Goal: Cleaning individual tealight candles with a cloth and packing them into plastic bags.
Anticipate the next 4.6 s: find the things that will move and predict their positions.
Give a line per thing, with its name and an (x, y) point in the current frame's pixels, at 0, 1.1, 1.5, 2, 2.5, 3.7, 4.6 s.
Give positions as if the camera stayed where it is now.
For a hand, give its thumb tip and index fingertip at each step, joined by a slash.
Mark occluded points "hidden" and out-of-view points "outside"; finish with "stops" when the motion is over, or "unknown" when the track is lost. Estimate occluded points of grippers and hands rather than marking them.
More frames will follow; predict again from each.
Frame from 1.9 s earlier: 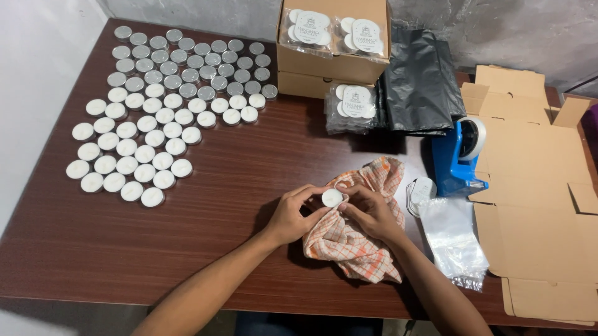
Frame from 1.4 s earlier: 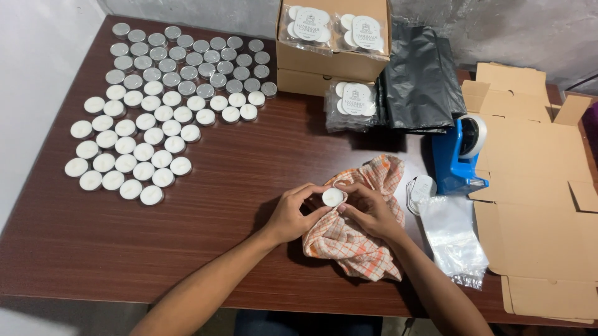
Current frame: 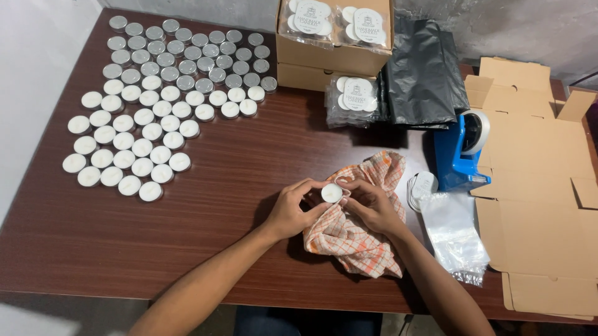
left hand: (331, 204)/(330, 182) (331, 204)/(332, 180) (332, 204)/(330, 182) (329, 204)/(322, 172) (334, 204)/(329, 179) stops

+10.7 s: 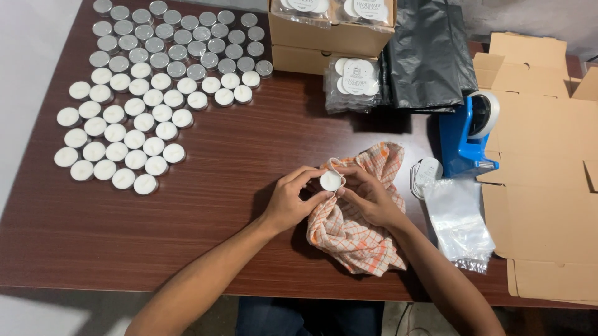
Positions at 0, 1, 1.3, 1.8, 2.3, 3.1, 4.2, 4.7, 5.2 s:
right hand: (338, 190)/(331, 165) (341, 192)/(336, 171) (339, 192)/(334, 172) (338, 190)/(333, 170) (344, 184)/(340, 172) (341, 187)/(334, 164) (339, 189)/(335, 168) (342, 187)/(338, 171) (344, 185)/(339, 175)

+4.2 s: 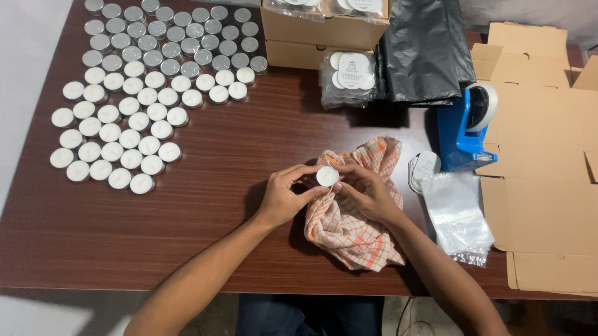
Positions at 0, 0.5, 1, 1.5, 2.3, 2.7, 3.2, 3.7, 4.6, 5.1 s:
white tealight candle: (327, 176) (327, 177) (326, 177) (329, 173) (327, 178) (326, 177) (324, 175) (323, 176) (298, 152) (298, 146)
left hand: (328, 189)/(324, 167) (328, 189)/(325, 165) (326, 189)/(326, 163) (330, 187)/(328, 163) (328, 188)/(329, 164) (328, 189)/(325, 165) (327, 188)/(322, 165) (326, 188)/(320, 167) (301, 162)/(290, 144) (300, 157)/(289, 140)
right hand: (335, 185)/(331, 164) (339, 183)/(334, 167) (340, 181)/(336, 170) (338, 182)/(331, 158) (339, 187)/(335, 169) (333, 189)/(331, 168) (335, 185)/(334, 173) (336, 182)/(333, 174) (332, 186)/(330, 179) (329, 187)/(328, 181)

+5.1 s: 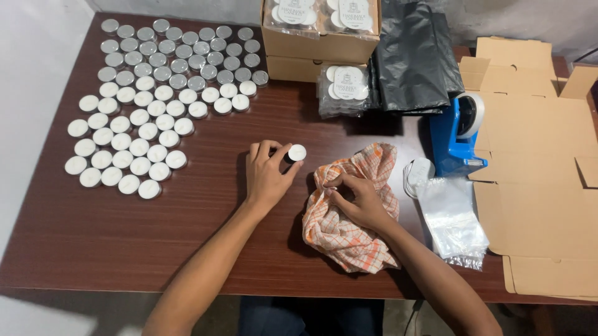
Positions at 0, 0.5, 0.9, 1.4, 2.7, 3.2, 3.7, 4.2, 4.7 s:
white tealight candle: (297, 153) (305, 132) stops
white tealight candle: (176, 160) (176, 160) (176, 160) (176, 160) (313, 167) (324, 177) stops
left hand: (299, 163)/(288, 148) (309, 142)/(298, 128) (267, 153)/(246, 131) (201, 166)/(182, 164) (320, 181)/(312, 160) (327, 191)/(321, 170) stops
right hand: (327, 191)/(326, 186) (326, 194)/(325, 189) (326, 193)/(323, 186) (324, 193)/(322, 187) (343, 177)/(335, 161) (335, 183)/(330, 166) (332, 186)/(329, 164) (332, 191)/(326, 167) (331, 192)/(329, 167)

